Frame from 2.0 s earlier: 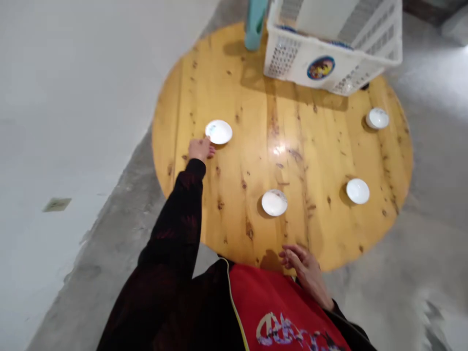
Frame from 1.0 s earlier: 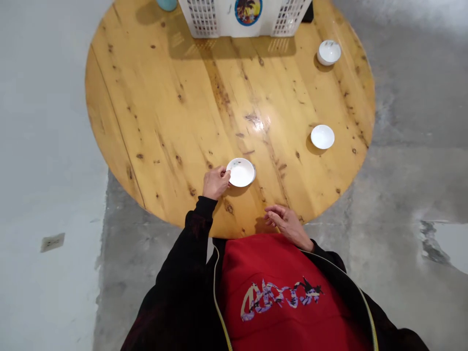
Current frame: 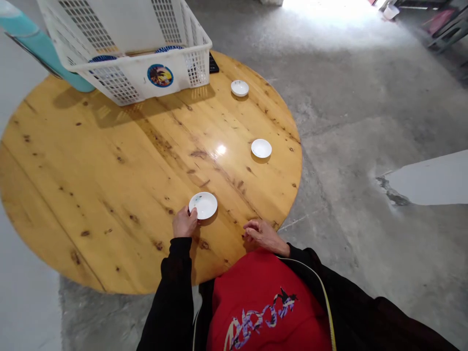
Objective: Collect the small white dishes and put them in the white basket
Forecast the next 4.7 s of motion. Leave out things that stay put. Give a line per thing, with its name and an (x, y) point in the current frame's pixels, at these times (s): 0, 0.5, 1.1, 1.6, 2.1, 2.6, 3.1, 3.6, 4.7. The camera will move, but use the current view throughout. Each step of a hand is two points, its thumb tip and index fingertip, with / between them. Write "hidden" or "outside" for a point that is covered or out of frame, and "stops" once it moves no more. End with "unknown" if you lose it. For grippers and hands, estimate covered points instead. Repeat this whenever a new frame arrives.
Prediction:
small white dish: (203, 205) (203, 204) (209, 203) (257, 169) (260, 156) (262, 144) stops
left hand: (195, 209)/(196, 214) (196, 209)/(197, 210) (206, 208)/(205, 208) (256, 174)/(252, 176) unknown
right hand: (248, 232)/(243, 232) (245, 238)/(243, 239) (255, 225)/(254, 228) (300, 190)/(297, 192) (315, 186)/(311, 188) (309, 185)/(303, 188) (309, 188)/(304, 190) (309, 193)/(304, 196) (335, 148)/(328, 153)

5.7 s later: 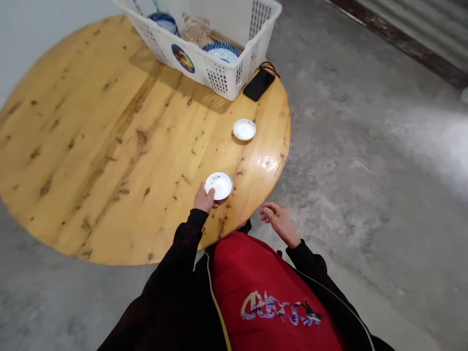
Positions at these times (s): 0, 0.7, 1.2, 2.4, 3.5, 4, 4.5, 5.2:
small white dish: hidden (241, 171) (245, 126) (243, 126) (261, 131) (269, 138) (288, 126) (335, 66)
right hand: (263, 207)/(261, 207) (249, 165)/(249, 171) (253, 120)/(250, 123) (250, 119)/(248, 121) (267, 126)/(265, 128) (275, 134)/(273, 137) (295, 121)/(292, 124) (340, 58)/(328, 72)

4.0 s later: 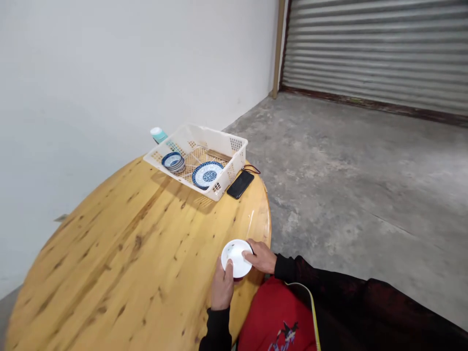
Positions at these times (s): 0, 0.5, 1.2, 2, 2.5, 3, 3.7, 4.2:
small white dish: (237, 257) (256, 242) (295, 180) (223, 136) (194, 139) (190, 148) (192, 152) (188, 141)
left hand: (231, 256)/(229, 253) (248, 244)/(246, 241) unknown
right hand: (243, 251)/(245, 250) (262, 237)/(262, 238) (297, 174)/(293, 180) (224, 134)/(225, 140) (196, 138)/(197, 140) (189, 145)/(190, 146) (189, 150)/(189, 151) unknown

